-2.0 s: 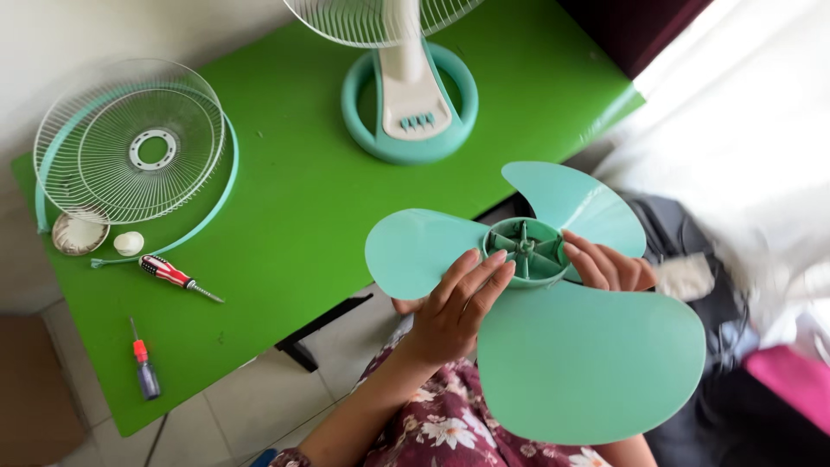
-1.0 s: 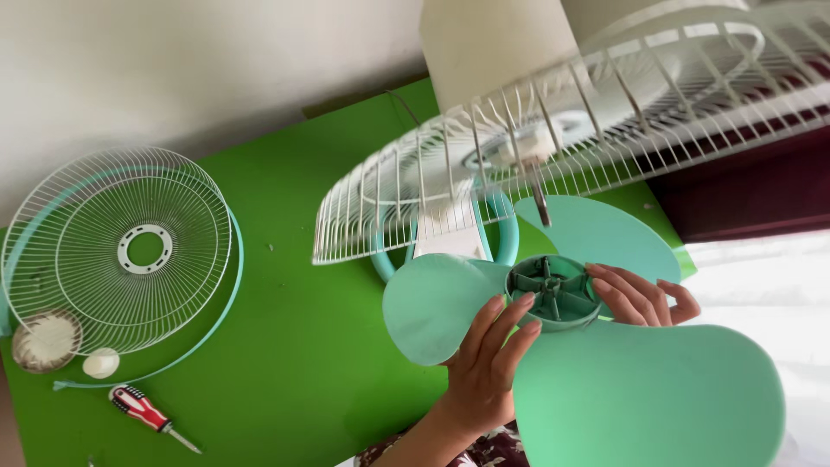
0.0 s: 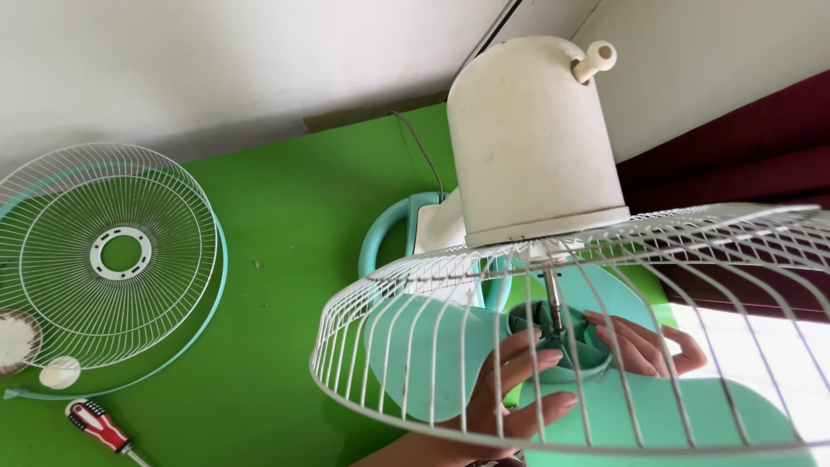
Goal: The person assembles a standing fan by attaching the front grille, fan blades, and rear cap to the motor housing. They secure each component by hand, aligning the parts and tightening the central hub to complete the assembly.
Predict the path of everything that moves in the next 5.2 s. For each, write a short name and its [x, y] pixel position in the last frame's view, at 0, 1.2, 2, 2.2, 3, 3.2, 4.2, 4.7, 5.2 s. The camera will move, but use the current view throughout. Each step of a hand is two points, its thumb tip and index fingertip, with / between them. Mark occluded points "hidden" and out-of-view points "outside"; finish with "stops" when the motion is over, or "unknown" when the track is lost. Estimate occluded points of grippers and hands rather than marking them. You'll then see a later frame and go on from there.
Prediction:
mint green three-blade fan propeller: [558, 341] [555, 360] [499, 283] [495, 274] [483, 283] [492, 276] [490, 272] [493, 259] [465, 247]
white and mint fan body with rear grille: [519, 236] [519, 236] [519, 236] [519, 236] [519, 236] [519, 236] [519, 236] [519, 236] [493, 200]
left hand: [564, 421]/[570, 402] [563, 392]/[582, 435] [479, 304]/[460, 281] [479, 293]/[453, 269] [470, 301]/[442, 278] [470, 290]/[454, 269] [478, 295]/[460, 257] [485, 267]/[444, 234] [458, 259]/[406, 227]
right hand: [580, 358]/[601, 327] [585, 364]/[603, 334] [524, 293]/[544, 256] [516, 283]/[533, 240] [506, 278]/[523, 241] [507, 282]/[526, 239] [505, 280]/[525, 236] [644, 261]/[658, 239] [755, 129]/[723, 106]

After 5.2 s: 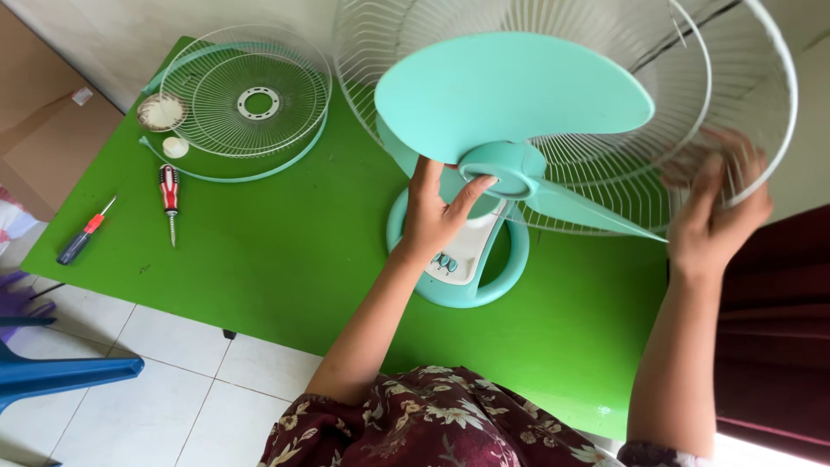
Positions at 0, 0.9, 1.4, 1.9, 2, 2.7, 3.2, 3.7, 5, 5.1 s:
mint green three-blade fan propeller: [501, 173] [508, 178] [521, 170] [526, 179] [527, 182] [561, 156] [559, 155] [555, 151] [518, 173] [516, 173]
white and mint fan body with rear grille: [532, 149] [538, 176] [531, 154] [546, 185] [554, 182] [600, 91] [603, 74] [622, 117] [512, 128] [511, 127]
left hand: [492, 180]/[469, 140] [496, 188]/[478, 151] [508, 184]/[498, 174] [530, 207]/[547, 186] [540, 211]/[543, 179] [535, 170]/[516, 166] [565, 170]/[526, 120] [537, 166]/[507, 152] [378, 140]/[412, 129] [375, 145]/[408, 131]
right hand: [718, 151]/[704, 138] [730, 256]/[723, 224] [722, 256]/[736, 237] [740, 261]/[738, 229] [743, 261]/[739, 233] [798, 256]/[785, 244] [800, 258]/[771, 237] [779, 235]/[761, 218] [653, 180]/[743, 174] [626, 182]/[744, 164]

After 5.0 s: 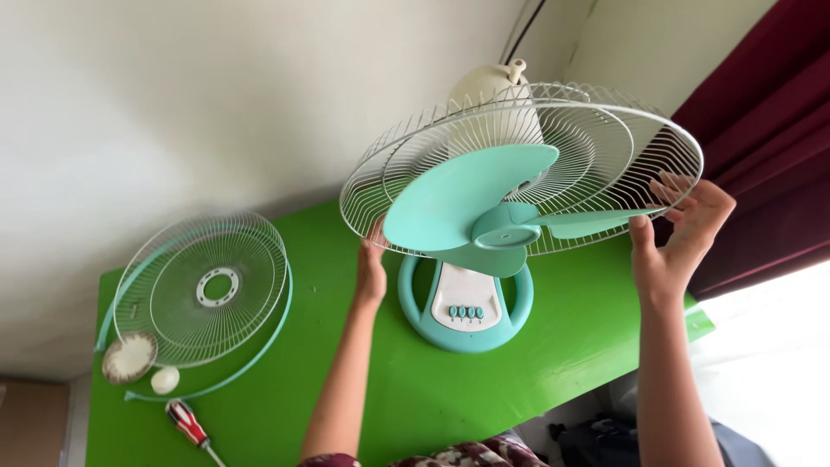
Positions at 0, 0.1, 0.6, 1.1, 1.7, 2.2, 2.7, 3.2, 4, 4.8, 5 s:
mint green three-blade fan propeller: [506, 230] [504, 230] [510, 225] [529, 234] [516, 282] [480, 312] [438, 335] [426, 337] [424, 339] [446, 342] [447, 342]
white and mint fan body with rear grille: [493, 201] [491, 200] [510, 195] [500, 233] [398, 308] [344, 323] [316, 326] [317, 292] [332, 295] [355, 309] [355, 309]
left hand: [363, 238]/[386, 213] [360, 242]/[382, 215] [342, 246]/[372, 209] [385, 243]/[384, 224] [401, 215]/[395, 229] [371, 216]/[378, 248] [348, 231]/[354, 260] [368, 225]/[368, 242] [376, 242]/[357, 269] [445, 343]/[428, 310] [444, 344]/[427, 313]
right hand: [633, 212]/[694, 180] [614, 223]/[695, 177] [647, 204]/[692, 121] [656, 211]/[685, 166] [626, 314]/[653, 290] [550, 360]/[567, 348] [500, 383]/[509, 375] [410, 363]/[438, 315] [404, 357]/[437, 315] [456, 343]/[467, 333] [456, 342]/[461, 332]

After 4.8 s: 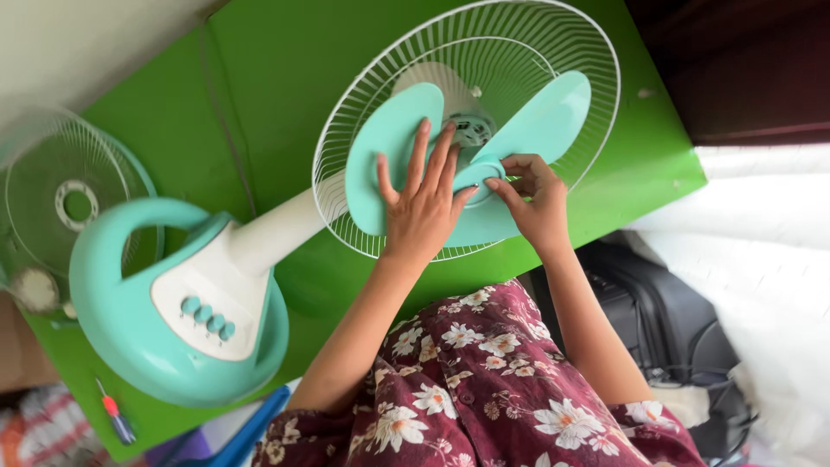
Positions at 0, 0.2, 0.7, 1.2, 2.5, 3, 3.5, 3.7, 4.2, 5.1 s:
mint green three-blade fan propeller: [477, 184] [478, 184] [485, 179] [482, 180] [495, 111] [514, 68] [524, 47] [513, 57] [509, 68] [530, 113]
white and mint fan body with rear grille: [337, 197] [337, 197] [337, 197] [337, 197] [329, 132] [332, 97] [342, 101] [340, 107] [328, 118] [327, 119]
left hand: [474, 189]/[448, 151] [472, 190]/[448, 155] [470, 181]/[453, 144] [469, 190]/[444, 159] [364, 137]/[337, 100] [377, 96]/[365, 62] [376, 93]/[364, 62] [373, 93]/[363, 66] [351, 97]/[350, 74] [365, 105]/[360, 76]
right hand: [490, 181]/[506, 164] [490, 181]/[499, 164] [492, 178]/[503, 163] [494, 181]/[505, 161] [477, 148]/[493, 72] [483, 103]/[539, 30] [487, 61]/[541, 78] [484, 98]/[541, 18] [496, 61]/[510, 108] [518, 139]/[547, 106]

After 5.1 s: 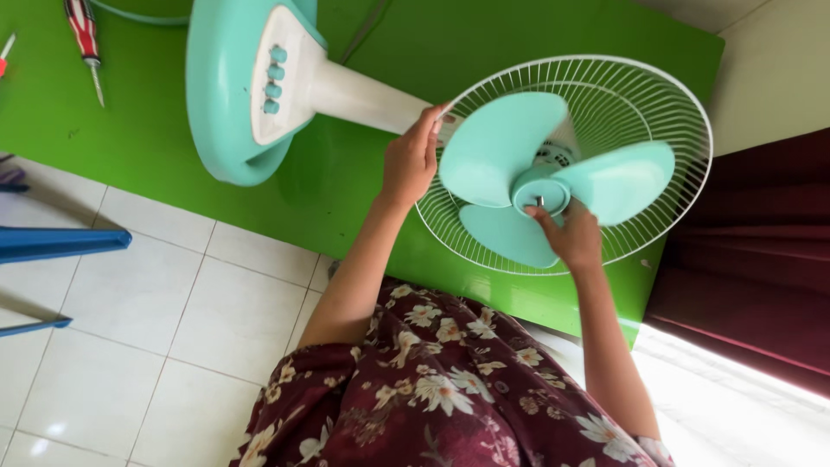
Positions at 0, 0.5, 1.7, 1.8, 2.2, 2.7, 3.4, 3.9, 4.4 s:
mint green three-blade fan propeller: [541, 195] [535, 173] [540, 218] [549, 218] [548, 221] [577, 203] [571, 175] [560, 223] [540, 345]
white and mint fan body with rear grille: [421, 121] [417, 124] [434, 186] stops
left hand: [435, 129]/[445, 105] [418, 127]/[424, 100] [485, 256]/[486, 235] [486, 253]/[475, 231] [506, 238]/[516, 209] [515, 224]/[502, 189] [534, 183]/[551, 149] [527, 246]/[544, 209] [351, 418]/[327, 388]
right hand: [527, 210]/[553, 196] [520, 184]/[513, 193] [525, 266]/[532, 262] [547, 251]/[556, 233] [512, 246]/[520, 246] [558, 210]/[571, 195] [566, 174]/[581, 168] [589, 224]/[609, 210] [391, 381]/[395, 371]

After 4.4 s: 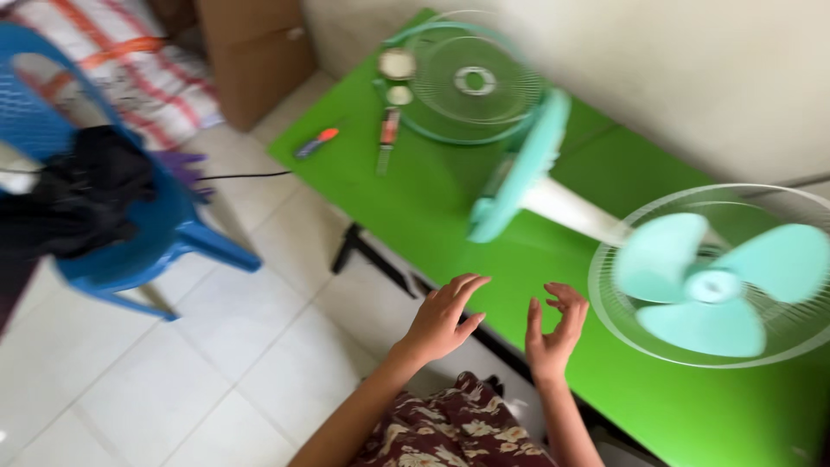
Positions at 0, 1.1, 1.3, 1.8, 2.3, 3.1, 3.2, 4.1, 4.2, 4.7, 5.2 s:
small white blade cap: [399, 95] [399, 95] [399, 95] [399, 95] [399, 95] [399, 95] [399, 95] [324, 38] [317, 34] [274, 57] [200, 119]
left hand: [483, 317]/[485, 278] [249, 205]/[240, 176] [227, 154]/[222, 128] [207, 78]/[217, 61] [216, 22]/[230, 11] [297, 14]/[319, 18] [302, 17]/[326, 22] [297, 27]/[334, 38] [297, 25]/[328, 41] [279, 39]/[282, 53] [181, 56]/[211, 73]
right hand: [536, 298]/[550, 288] [303, 175]/[303, 159] [292, 139]/[293, 124] [269, 83]/[273, 73] [304, 60]/[310, 55] [314, 33]/[330, 35] [319, 35]/[336, 36] [313, 28]/[329, 29] [307, 24]/[321, 26] [262, 33]/[272, 34] [184, 96]/[199, 104]

